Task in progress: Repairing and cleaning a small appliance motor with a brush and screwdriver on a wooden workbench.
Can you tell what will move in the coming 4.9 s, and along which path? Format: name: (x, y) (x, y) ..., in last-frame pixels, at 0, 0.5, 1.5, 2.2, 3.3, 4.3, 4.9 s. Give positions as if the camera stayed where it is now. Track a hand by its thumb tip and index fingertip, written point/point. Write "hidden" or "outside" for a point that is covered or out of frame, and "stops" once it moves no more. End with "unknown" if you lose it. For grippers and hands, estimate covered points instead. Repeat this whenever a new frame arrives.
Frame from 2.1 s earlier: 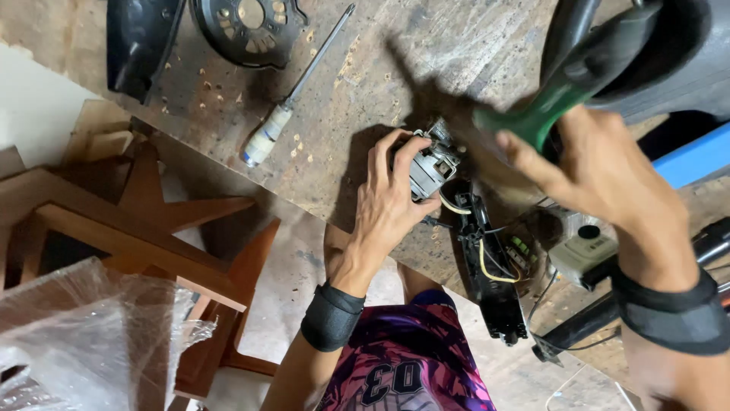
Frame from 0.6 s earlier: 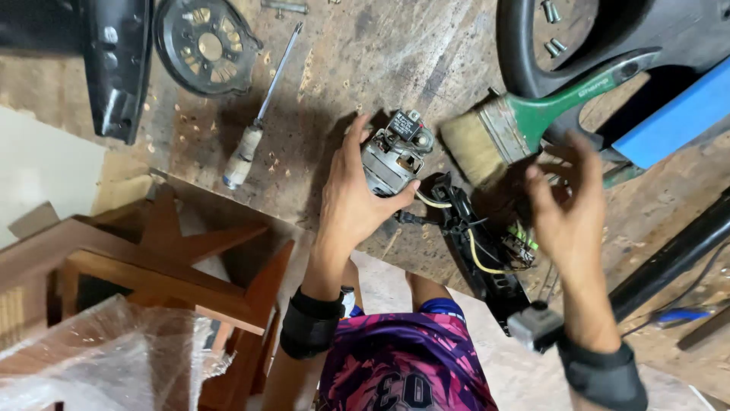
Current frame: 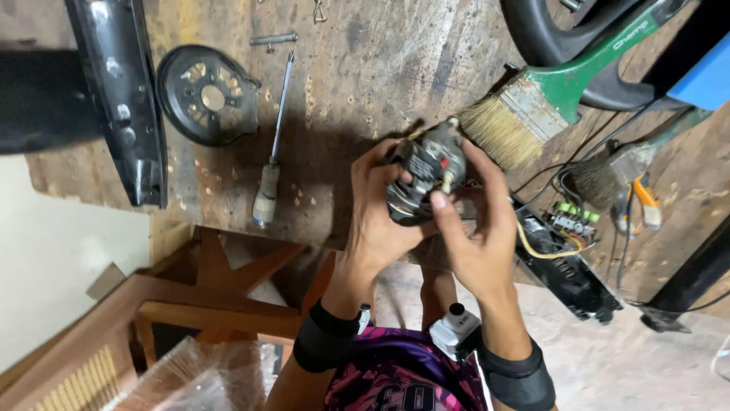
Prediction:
small metal electric motor with capacitor: (424, 177) (438, 182) (428, 159) (440, 152) (398, 217) (371, 154) (368, 140)
blue-handled screwdriver: outside outside outside outside outside (528, 341) (390, 238)
left hand: (446, 210)/(403, 169) (436, 222)/(405, 176) (436, 161)/(422, 132) (438, 144)/(430, 123) (400, 221)/(382, 200) (390, 160)/(374, 124) (389, 144)/(377, 110)
right hand: (435, 197)/(465, 148) (452, 218)/(486, 182) (488, 191)/(499, 163) (607, 201)/(613, 184) (708, 256)/outside (563, 285)/(621, 282) (447, 235)/(492, 232)

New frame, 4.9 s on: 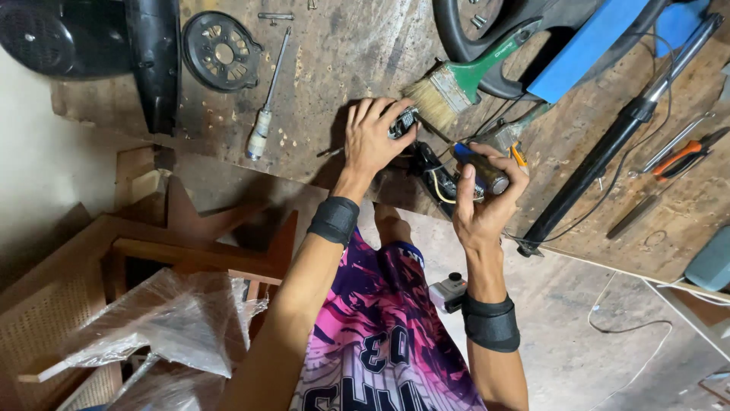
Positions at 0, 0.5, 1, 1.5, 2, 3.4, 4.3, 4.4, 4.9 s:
small metal electric motor with capacitor: (400, 122) (401, 118) (402, 119) (408, 118) (400, 119) hidden (393, 136) stops
white-handled screwdriver: (267, 107) (267, 107) (267, 107) (267, 107) (267, 107) (362, 117) (453, 170) stops
blue-handled screwdriver: (456, 147) (453, 149) (467, 153) (595, 152) (574, 160) stops
left hand: (414, 126)/(409, 102) (414, 119)/(408, 98) (417, 119)/(409, 100) (422, 117)/(413, 100) (414, 119)/(402, 101) (414, 132)/(403, 117) (405, 131)/(397, 119) stops
right hand: (466, 168)/(494, 160) (461, 171)/(489, 165) (480, 173)/(507, 173) (579, 167)/(584, 179) (489, 147)/(498, 134) (343, 133)/(349, 88) (462, 188)/(490, 187) (461, 189)/(489, 187) (465, 193)/(493, 192)

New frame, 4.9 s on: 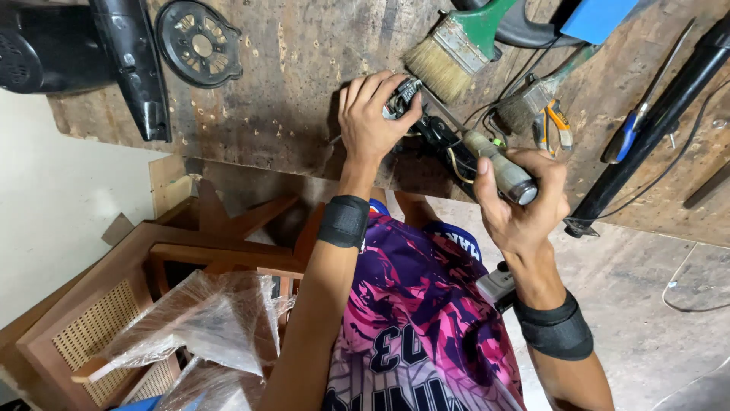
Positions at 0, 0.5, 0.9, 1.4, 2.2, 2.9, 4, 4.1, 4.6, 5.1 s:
white-handled screwdriver: (468, 136) (464, 138) (469, 126) (447, 139) (477, 115) (458, 118) (452, 116) (453, 110) (459, 100) (449, 117)
right hand: (484, 160)/(520, 157) (479, 159)/(513, 156) (484, 143)/(520, 144) (445, 182)/(477, 173) (492, 141)/(494, 106) (469, 142)/(473, 140) (466, 138)/(466, 141) (467, 125)/(475, 135) (473, 122)/(494, 81) (463, 170)/(474, 138)

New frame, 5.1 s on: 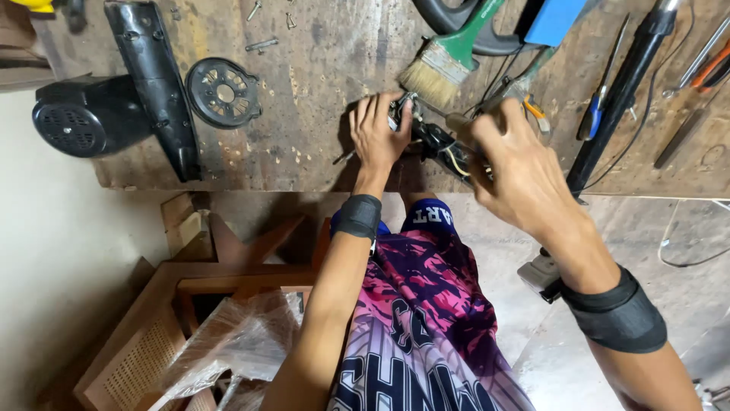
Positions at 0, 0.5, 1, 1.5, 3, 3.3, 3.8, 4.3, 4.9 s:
white-handled screwdriver: (452, 120) (461, 131) (474, 139) (467, 126) (439, 76) (438, 76) (398, 55) (383, 56) (383, 56)
left hand: (409, 103)/(400, 97) (410, 105)/(397, 101) (405, 101)/(393, 97) (402, 100)/(391, 97) (405, 101)/(394, 88) (407, 105)/(396, 85) (416, 115)/(401, 89) (414, 114)/(402, 88) (399, 118)/(400, 93)
right hand: (470, 162)/(475, 134) (470, 156)/(497, 138) (478, 167)/(491, 145) (471, 154)/(480, 115) (464, 104)/(472, 96) (462, 105)/(472, 93) (425, 89)/(426, 64) (431, 92)/(418, 80) (430, 102)/(427, 85)

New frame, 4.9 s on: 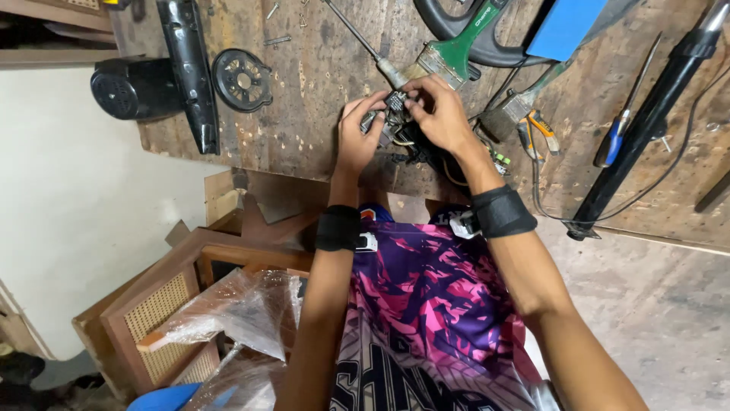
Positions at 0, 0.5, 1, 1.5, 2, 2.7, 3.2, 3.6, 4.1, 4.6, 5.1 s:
small metal electric motor with capacitor: (394, 114) (394, 107) (382, 104) (385, 111) (383, 109) (381, 108) (385, 111) (385, 108) stops
left hand: (381, 118)/(382, 94) (387, 95)/(393, 77) (389, 111)/(385, 91) (384, 110)/(381, 95) (382, 118)/(380, 99) (386, 116)/(377, 94) (381, 104)/(377, 96) (381, 102)/(375, 90) (386, 110)/(383, 88) (383, 109)/(380, 88) (386, 110)/(382, 94)
right hand: (409, 104)/(408, 88) (404, 104)/(405, 84) (397, 111)/(404, 96) (397, 112)/(408, 97) (400, 120)/(414, 103) (395, 119)/(407, 102) (403, 118)/(407, 111) (401, 113)/(404, 106) (397, 114)/(401, 105) stops

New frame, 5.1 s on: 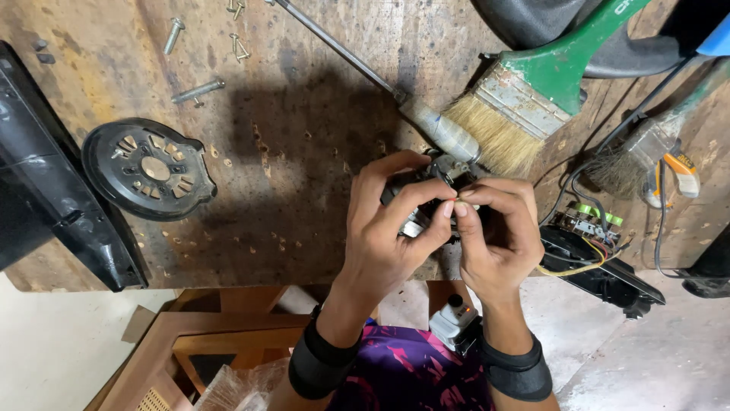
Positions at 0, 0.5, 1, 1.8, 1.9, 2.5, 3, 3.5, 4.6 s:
left hand: (450, 211)/(445, 189) (449, 209)/(445, 193) (449, 210)/(445, 193) (448, 211)/(444, 194) (448, 211)/(444, 193) (446, 209)/(444, 192) (442, 212)/(439, 199) (449, 210)/(443, 197) (431, 200)/(431, 178)

